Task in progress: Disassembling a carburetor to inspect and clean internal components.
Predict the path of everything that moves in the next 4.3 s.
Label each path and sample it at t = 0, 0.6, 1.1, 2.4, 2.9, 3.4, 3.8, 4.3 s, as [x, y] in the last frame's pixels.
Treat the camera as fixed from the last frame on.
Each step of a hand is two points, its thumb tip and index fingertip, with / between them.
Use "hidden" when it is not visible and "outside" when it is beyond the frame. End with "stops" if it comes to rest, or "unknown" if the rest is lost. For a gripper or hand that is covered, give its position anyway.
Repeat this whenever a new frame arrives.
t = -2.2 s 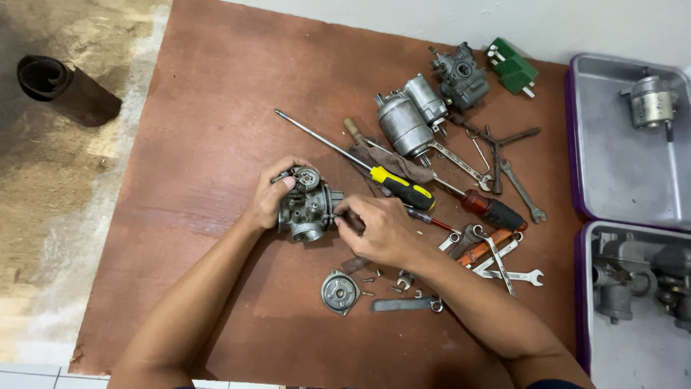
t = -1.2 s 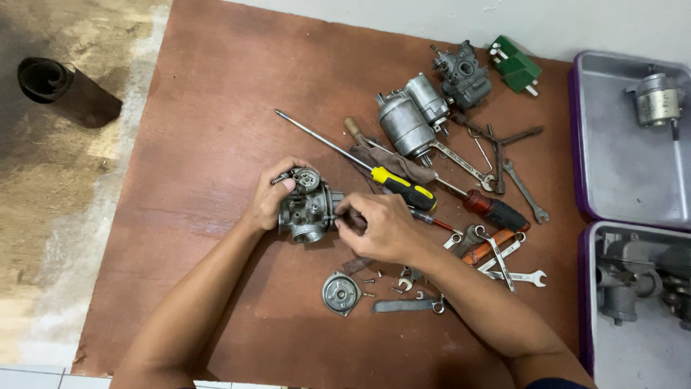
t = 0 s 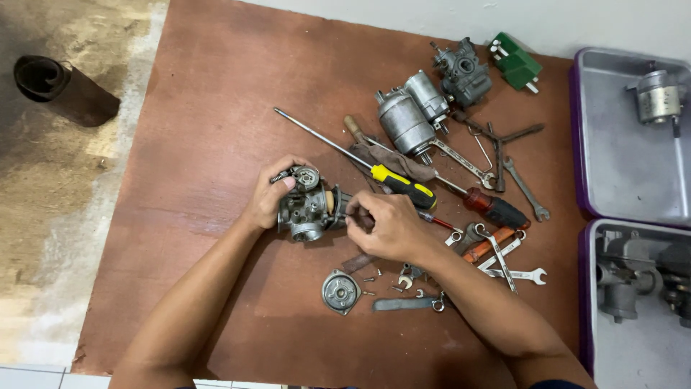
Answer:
grey metal carburetor body: [302, 207] [299, 207] [291, 213] [299, 217] [296, 217] [279, 210] stops
grey metal float bowl: [340, 206] [335, 206] [335, 206] [339, 210] [341, 213] [344, 218] [351, 218] [357, 217]
yellow twin carburetor float: [329, 201] [325, 201] [317, 207] [326, 212] [324, 212] [307, 200] stops
small metal screw: [343, 216] hidden hidden [373, 295] stops
left hand: [296, 185]/[317, 170] [289, 187]/[307, 169] [279, 196]/[304, 177] [290, 197]/[310, 181] [287, 198]/[312, 183] [254, 175]/[291, 169] stops
right hand: [347, 220]/[351, 214] [382, 251]/[395, 247] [380, 286]/[387, 288] [331, 239]/[332, 191] [341, 241]/[338, 192] [357, 244]/[349, 190] [368, 245]/[362, 194] [368, 240]/[366, 194]

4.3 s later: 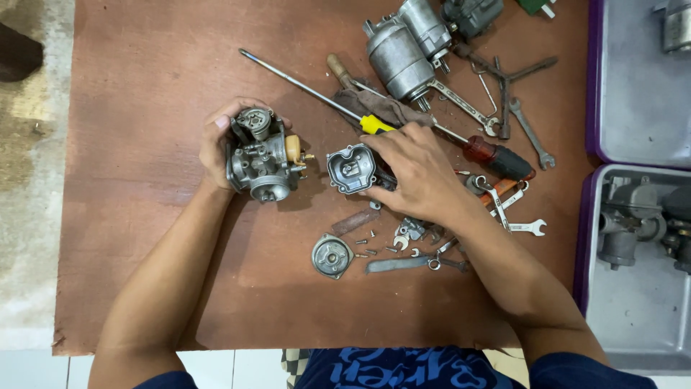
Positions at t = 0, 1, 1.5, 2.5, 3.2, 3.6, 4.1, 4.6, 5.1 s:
grey metal carburetor body: [259, 161] [258, 161] [256, 161] [252, 157] [240, 153] [236, 155] [262, 167] [283, 198] [293, 186]
grey metal float bowl: [352, 169] [333, 144] [329, 132] [336, 121] stops
yellow twin carburetor float: [293, 149] [291, 149] [290, 149] [285, 146] [271, 142] [266, 143] [287, 152] [282, 189] [299, 179]
left hand: [224, 120]/[270, 110] [222, 117]/[269, 109] [222, 118]/[272, 108] [212, 111]/[265, 102] [186, 100]/[252, 93] [176, 103]/[252, 89] [182, 95]/[272, 101] [194, 90]/[296, 106] [240, 153]/[309, 120]
right hand: [364, 190]/[362, 139] [342, 175]/[348, 117] [346, 163]/[347, 103] [351, 164]/[353, 102] [268, 199]/[279, 133] [254, 203]/[271, 131] [281, 207]/[286, 141] [298, 226]/[281, 154] [334, 204]/[303, 158]

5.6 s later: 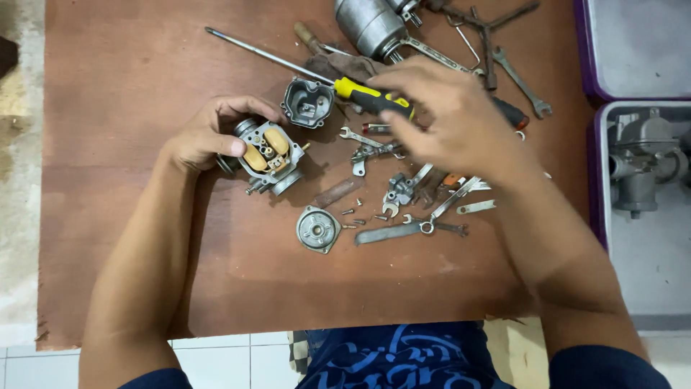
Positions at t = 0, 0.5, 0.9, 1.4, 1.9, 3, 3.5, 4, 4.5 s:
grey metal carburetor body: [263, 157] [258, 152] [255, 148] [254, 143] [250, 143] [260, 153] [262, 150] [264, 152] [269, 156]
yellow twin carburetor float: [266, 150] [261, 145] [257, 142] [255, 138] [251, 141] [259, 148] [260, 146] [263, 150] [268, 152]
left hand: [240, 152]/[272, 118] [208, 102]/[269, 111] [203, 81]/[266, 109] [203, 82]/[261, 113] [205, 96]/[251, 116] [227, 130]/[240, 128] [226, 130]/[243, 126] [223, 135]/[247, 129] [226, 140]/[252, 131]
right hand: [395, 115]/[376, 82] [424, 114]/[421, 104] [453, 88]/[449, 74] [479, 71]/[471, 55] [476, 79]/[468, 63] [476, 91]/[470, 74] [469, 71]/[462, 54] [335, 100]/[344, 98] [336, 108]/[344, 98]

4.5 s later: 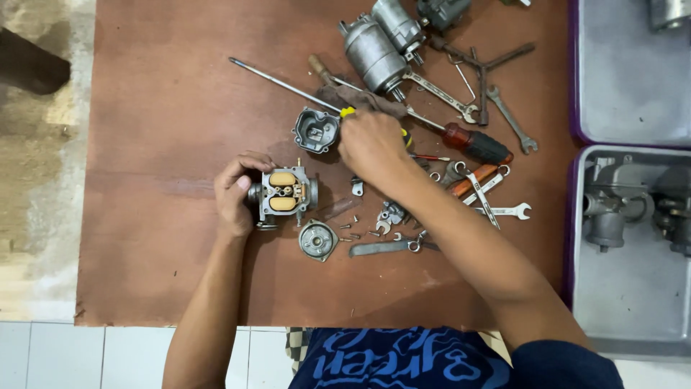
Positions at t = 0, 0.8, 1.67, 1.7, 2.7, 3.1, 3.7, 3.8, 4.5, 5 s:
yellow twin carburetor float: [283, 191] [281, 195] [284, 198] [284, 198] [293, 207] stops
thin dark metal rod: hidden [352, 159] [323, 150] [323, 150] [331, 169] [330, 177] [326, 177] [327, 176] [317, 181] [316, 183]
left hand: [247, 183]/[270, 170] [248, 188]/[268, 177] [251, 192]/[271, 179] [251, 193]/[271, 179] [288, 206]/[278, 188] [301, 217]/[282, 193] [300, 211]/[282, 194] stops
right hand: [348, 143]/[356, 134] [352, 171]/[351, 161] [328, 167]/[324, 142] [327, 167]/[322, 142] [326, 178]/[327, 166] [325, 184]/[325, 176] [321, 188]/[320, 181] [321, 187]/[320, 179] [317, 184]/[316, 181] [315, 187]/[318, 184]

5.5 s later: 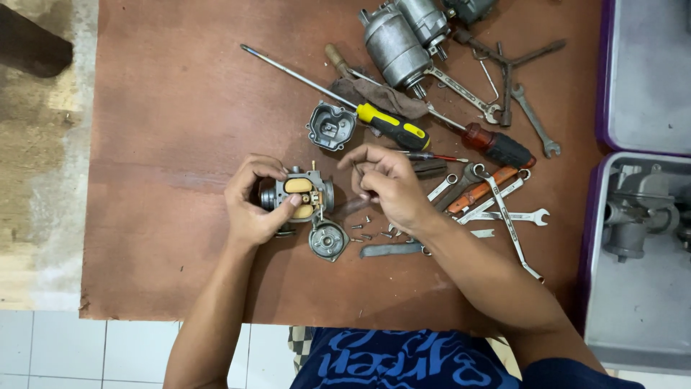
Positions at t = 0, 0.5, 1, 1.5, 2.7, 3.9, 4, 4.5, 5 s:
grey metal carburetor body: [297, 199] [298, 197] [299, 199] [297, 199] [288, 208] [288, 207] [288, 208] [288, 207] [309, 253]
yellow twin carburetor float: [300, 198] [299, 196] [300, 197] [299, 197] [294, 196] [297, 198] [298, 199] [323, 216] [348, 187]
small float hinge pin: [320, 216] [320, 217] [319, 222] [362, 237] hidden hidden hidden hidden hidden
left hand: [301, 195]/[283, 180] [302, 194]/[284, 179] [303, 194]/[285, 180] [301, 193]/[283, 178] [256, 197]/[280, 176] [257, 197]/[281, 175] [257, 196]/[282, 175] [263, 196]/[282, 172] [262, 220]/[270, 167]
right hand: [360, 182]/[342, 162] [328, 220]/[324, 219] [324, 225]/[322, 226] [369, 241]/[381, 239] [304, 221]/[303, 173] [302, 220]/[304, 178] [303, 220]/[305, 180] [329, 244]/[329, 193] [382, 182]/[345, 190]

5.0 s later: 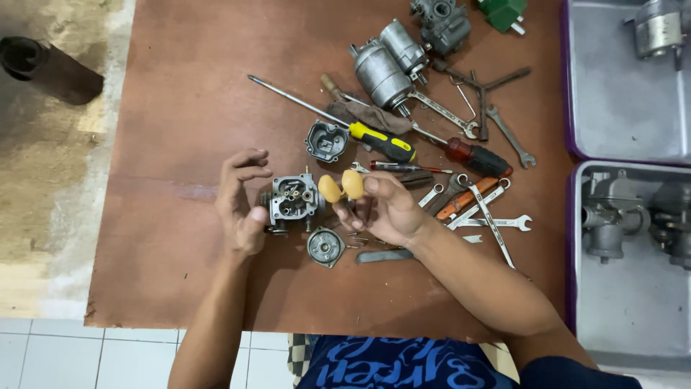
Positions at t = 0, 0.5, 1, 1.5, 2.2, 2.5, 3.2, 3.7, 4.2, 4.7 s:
yellow twin carburetor float: [341, 188] [342, 189] [338, 195] [329, 186] [325, 188] [327, 193] [326, 191] stops
left hand: [265, 211]/[273, 170] [335, 239]/[327, 154] [343, 222]/[345, 167] [336, 214]/[336, 169] [329, 212]/[334, 178] [331, 218]/[335, 179] [329, 217]/[333, 181] [327, 208]/[334, 184] [321, 195]/[325, 191] [321, 205]/[321, 200]
right hand: [370, 182]/[339, 192] [368, 163]/[350, 203] [364, 169]/[343, 196] [358, 167]/[329, 197] [353, 196]/[338, 186] [350, 204]/[338, 200] [347, 200]/[332, 203] [342, 204]/[332, 204] [345, 198]/[332, 193] [343, 209]/[333, 173]

